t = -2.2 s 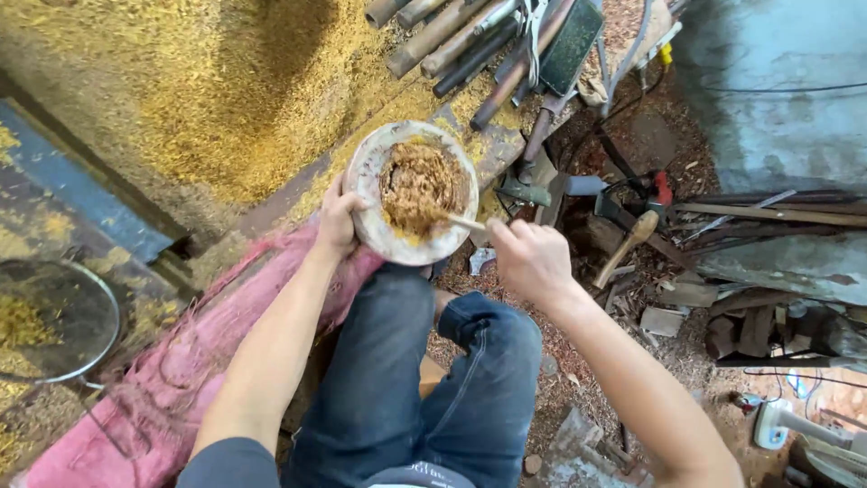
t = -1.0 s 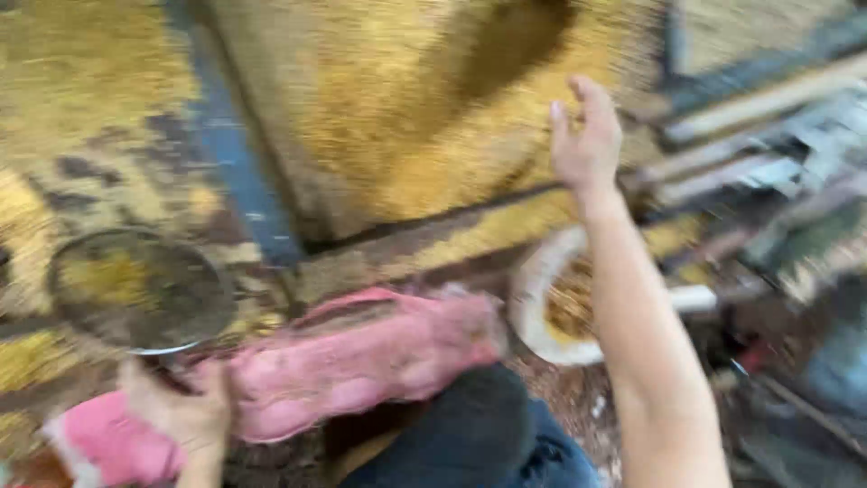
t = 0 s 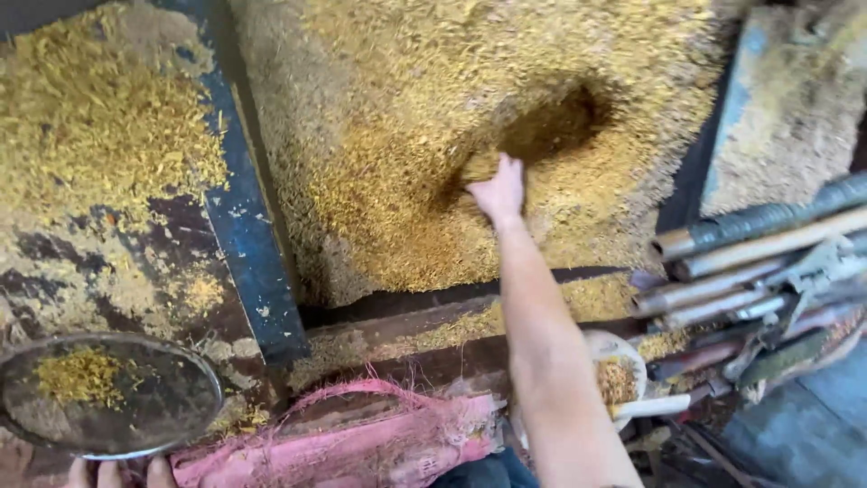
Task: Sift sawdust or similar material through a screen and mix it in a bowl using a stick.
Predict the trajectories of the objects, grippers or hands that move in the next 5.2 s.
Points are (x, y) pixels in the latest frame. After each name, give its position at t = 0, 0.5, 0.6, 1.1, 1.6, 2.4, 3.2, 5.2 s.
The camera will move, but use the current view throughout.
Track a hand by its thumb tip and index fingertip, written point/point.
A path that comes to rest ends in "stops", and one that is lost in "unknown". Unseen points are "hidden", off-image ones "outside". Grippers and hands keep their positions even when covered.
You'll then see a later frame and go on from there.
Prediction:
round metal sieve with wire handle: (108, 394) (113, 406) (58, 421) hidden (394, 472) (634, 440) (618, 423) hidden
left hand: (148, 444)/(116, 444) (157, 433)/(125, 436) (108, 450)/(88, 443) outside outside/(310, 481) (551, 437)/(530, 425) (532, 419)/(515, 408) unknown
right hand: (464, 187)/(497, 151) (498, 274)/(510, 245) (501, 346)/(509, 315) (503, 487)/(513, 457) outside (623, 460)/(673, 450) (548, 456)/(537, 456) (543, 416)/(577, 394)

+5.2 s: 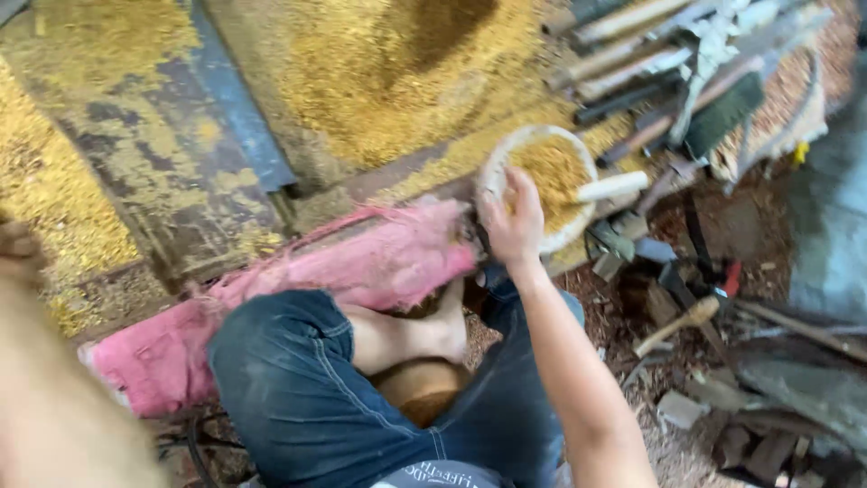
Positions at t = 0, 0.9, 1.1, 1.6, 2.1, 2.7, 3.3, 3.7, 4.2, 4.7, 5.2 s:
round metal sieve with wire handle: hidden (55, 28) (73, 21) (355, 84) (558, 190) (537, 190) (538, 184) (541, 182) (546, 187) (534, 173) (539, 172)
right hand: (488, 196)/(510, 169) (372, 134)/(382, 103) (379, 115)/(380, 109) (459, 123)/(468, 95) (576, 184)/(591, 160) (673, 229)/(649, 226) (567, 295)/(578, 281) (560, 289)/(574, 276) stops

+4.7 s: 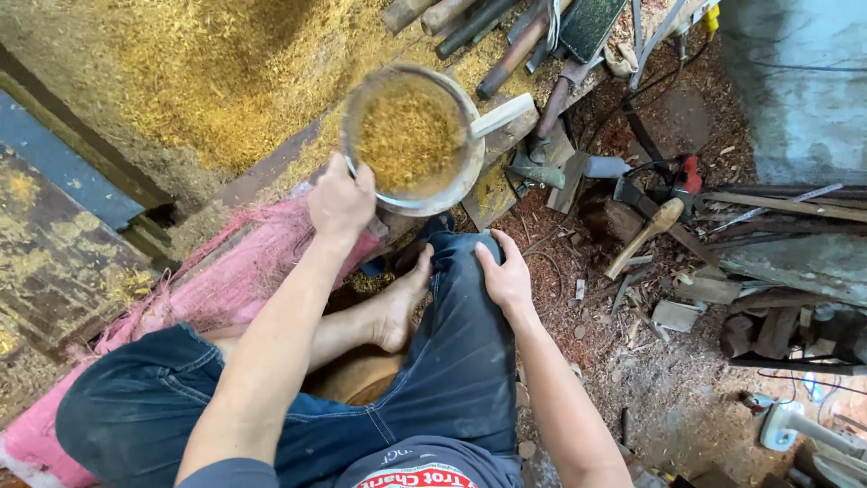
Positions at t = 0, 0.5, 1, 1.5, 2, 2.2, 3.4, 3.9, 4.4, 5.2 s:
round metal sieve with wire handle: (405, 136) (409, 133) (427, 153) (408, 130) (432, 155) (430, 153) (438, 146) (159, 278) outside outside
right hand: (479, 246)/(493, 229) (477, 245)/(492, 228) (478, 245)/(492, 228) (479, 245)/(493, 228) (480, 246)/(494, 228) (480, 245)/(494, 227) (482, 244)/(495, 227) (478, 236)/(494, 218) (248, 82)/(252, 50) (233, 106)/(239, 92)

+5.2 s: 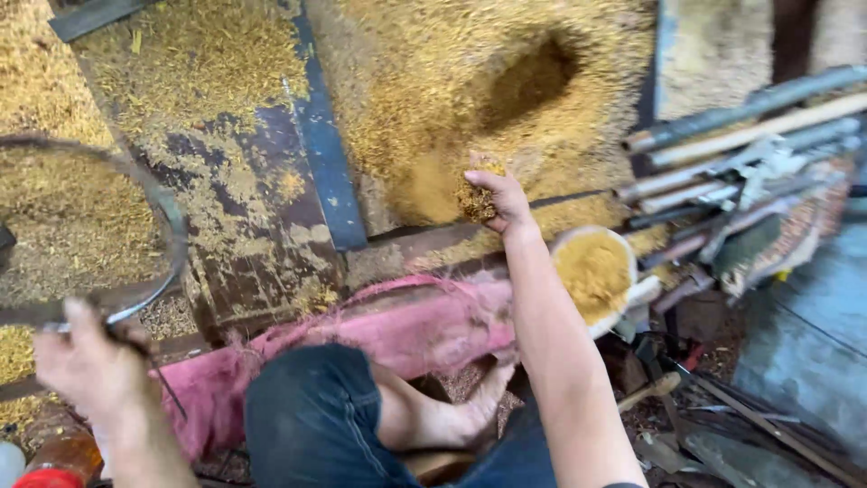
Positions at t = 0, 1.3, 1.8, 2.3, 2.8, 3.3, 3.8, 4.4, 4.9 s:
round metal sieve with wire handle: (79, 233) (604, 305) (608, 290) (602, 297) (603, 280) (610, 292) (616, 295) (622, 305) (611, 277)
left hand: (77, 310)/(94, 317) (557, 293)/(532, 291) (564, 291)/(540, 286) (553, 284)/(535, 280) (558, 276)/(532, 274) (561, 288)/(536, 285) (568, 281)/(547, 279) (570, 287)/(549, 284) (557, 273)/(536, 272)
right hand: (471, 176)/(474, 164) (695, 350)/(691, 349) (599, 441)/(571, 421) (590, 419)/(612, 408) (590, 421)/(612, 409) stops

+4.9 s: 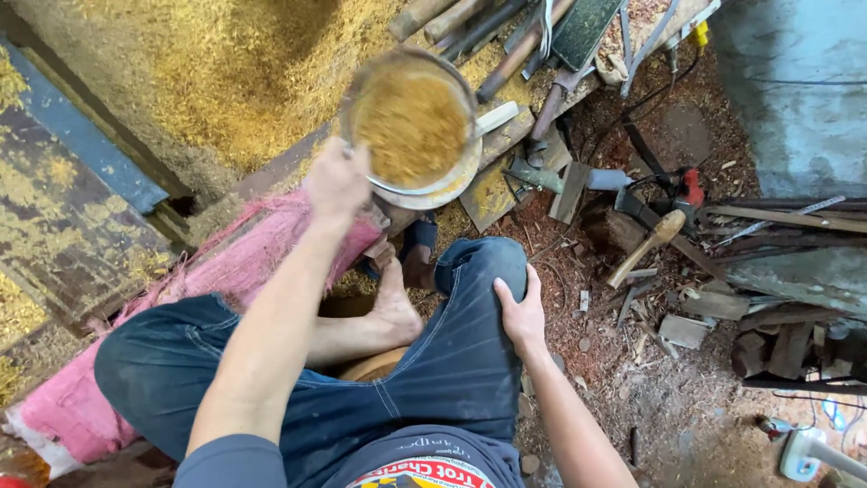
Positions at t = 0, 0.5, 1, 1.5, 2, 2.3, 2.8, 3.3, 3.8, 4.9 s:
white round bowl: (419, 144) (419, 144) (419, 144) (423, 143) (378, 196) (235, 322) (140, 403) outside outside outside
flat wooden mixing stick: (494, 118) (494, 118) (460, 127) (497, 159) (468, 224) (189, 395) outside outside outside outside
round metal sieve with wire handle: (408, 121) (225, 179) (21, 245) stops
right hand: (497, 281)/(531, 262) (520, 169)/(524, 132) (499, 135)/(491, 129) (512, 186)/(513, 172) (523, 217)/(518, 193) (371, 256)/(360, 237) (295, 316)/(274, 301) (97, 413)/(52, 410) (109, 399)/(58, 396) (197, 319)/(121, 314)

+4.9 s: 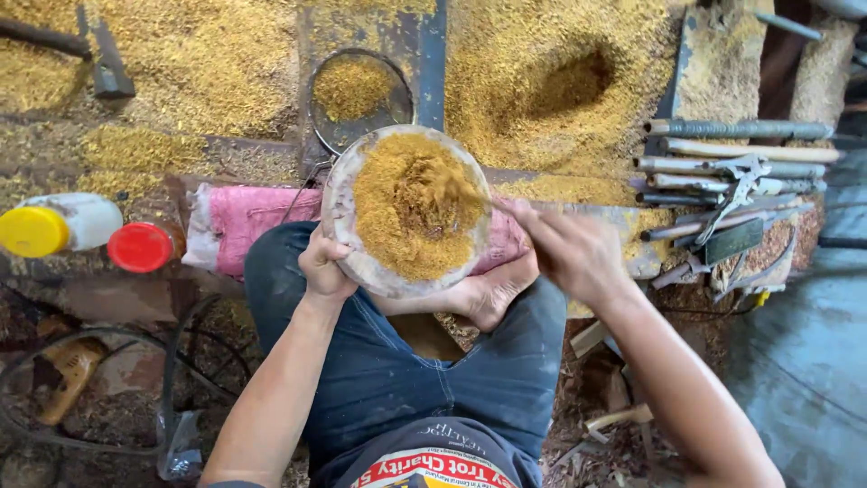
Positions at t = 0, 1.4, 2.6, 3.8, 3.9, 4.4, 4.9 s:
white round bowl: (406, 211) (423, 219) (643, 334) outside outside outside outside
flat wooden mixing stick: (474, 198) (483, 267) (704, 368) outside outside outside outside
left hand: (338, 246)/(358, 190) (356, 258)/(375, 206) (577, 303)/(600, 264) outside outside outside outside
right hand: (527, 249)/(512, 214) (534, 309)/(524, 280) (753, 415)/(756, 390) outside outside outside outside

